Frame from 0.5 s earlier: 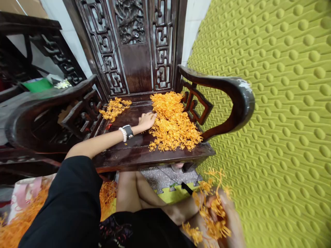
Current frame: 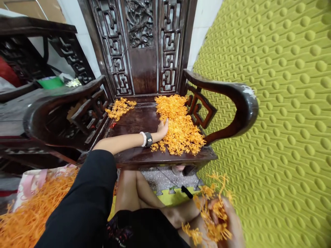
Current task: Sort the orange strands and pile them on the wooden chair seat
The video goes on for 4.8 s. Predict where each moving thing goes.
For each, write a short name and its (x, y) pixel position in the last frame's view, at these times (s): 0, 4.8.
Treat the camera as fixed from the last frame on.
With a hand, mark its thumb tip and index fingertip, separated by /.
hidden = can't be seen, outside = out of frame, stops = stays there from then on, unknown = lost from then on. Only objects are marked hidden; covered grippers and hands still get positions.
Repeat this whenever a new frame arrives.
bunch of branching orange strands: (213, 215) (230, 230)
left hand: (166, 118)/(163, 119) (179, 113)/(183, 106)
right hand: (221, 198)/(212, 207) (238, 214)/(228, 220)

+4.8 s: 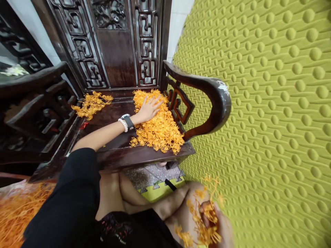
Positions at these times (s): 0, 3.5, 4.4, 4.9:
bunch of branching orange strands: (206, 220) (208, 237) (209, 237) (205, 238)
large pile of orange pieces: (157, 123) (150, 124) (153, 120) (154, 121)
left hand: (159, 109)/(163, 101) (163, 181)/(167, 184) (138, 106)/(138, 104) (133, 117)/(130, 116)
right hand: (213, 204)/(204, 210) (215, 216)/(208, 223) (221, 216)/(212, 226) (212, 222)/(210, 228)

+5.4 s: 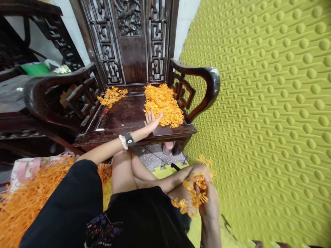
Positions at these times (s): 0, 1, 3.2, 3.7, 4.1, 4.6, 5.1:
bunch of branching orange strands: (196, 191) (174, 191) (241, 213) (252, 195) (262, 180) (211, 160) (250, 194)
small orange sprig: hidden hidden (149, 191) (125, 130) hidden hidden hidden
right hand: (203, 174)/(196, 178) (169, 174)/(175, 190) (282, 188)/(286, 213) unknown

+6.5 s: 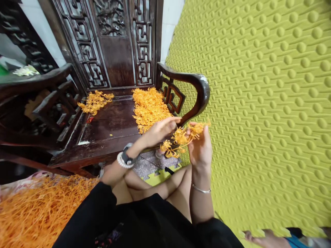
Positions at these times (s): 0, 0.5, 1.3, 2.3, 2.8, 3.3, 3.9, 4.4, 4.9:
bunch of branching orange strands: (184, 137) (175, 148) (217, 159) (221, 182) (216, 217) (225, 194) (233, 173) (207, 168) (186, 161)
small orange sprig: hidden hidden hidden (162, 182) (140, 226) (121, 155) hidden hidden hidden
left hand: (177, 125)/(181, 117) (173, 131)/(168, 140) (162, 95)/(161, 95) (168, 177)/(162, 181) (156, 223)/(139, 212) (125, 148)/(124, 160) (153, 97)/(155, 94) (181, 129)/(189, 131) (174, 90)/(169, 112)
right hand: (205, 125)/(191, 125) (186, 134)/(181, 146) (243, 148)/(220, 165) (250, 170)/(235, 194) (281, 238)/outside unknown

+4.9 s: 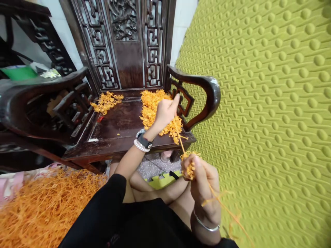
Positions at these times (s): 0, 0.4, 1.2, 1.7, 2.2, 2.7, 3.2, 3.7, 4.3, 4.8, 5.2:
bunch of branching orange strands: (190, 167) (205, 156) (193, 153) (184, 157) (175, 147) (163, 166) (173, 166) (285, 220) (217, 175) (191, 155) (168, 153)
left hand: (181, 93)/(175, 115) (210, 87)/(195, 102) (168, 99)/(168, 99) (186, 150)/(187, 149) (173, 140)/(174, 139) (165, 146)/(159, 160) (149, 127)/(153, 147) (157, 91)/(159, 94) (165, 100)/(162, 104) (188, 168)/(195, 147) (162, 142)/(162, 143)

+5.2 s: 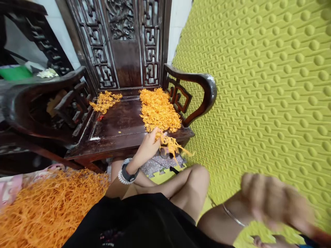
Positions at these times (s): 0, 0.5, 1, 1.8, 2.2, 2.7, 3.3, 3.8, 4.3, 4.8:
bunch of branching orange strands: (171, 145) (183, 160) (228, 178) (189, 134) (191, 165) (186, 163) (176, 178) (228, 158) (202, 144) (197, 146)
small orange sprig: hidden hidden hidden hidden hidden hidden (161, 182) (131, 132) hidden hidden
left hand: (164, 136)/(164, 136) (169, 154)/(166, 155) unknown
right hand: (274, 191)/(242, 169) (177, 160)/(175, 163) (221, 181)/(216, 179) (188, 134)/(190, 144) (191, 166)/(198, 176) (184, 162)/(194, 180) (174, 175)/(189, 192) (217, 149)/(228, 167) (204, 132)/(205, 146) (195, 138)/(203, 151)

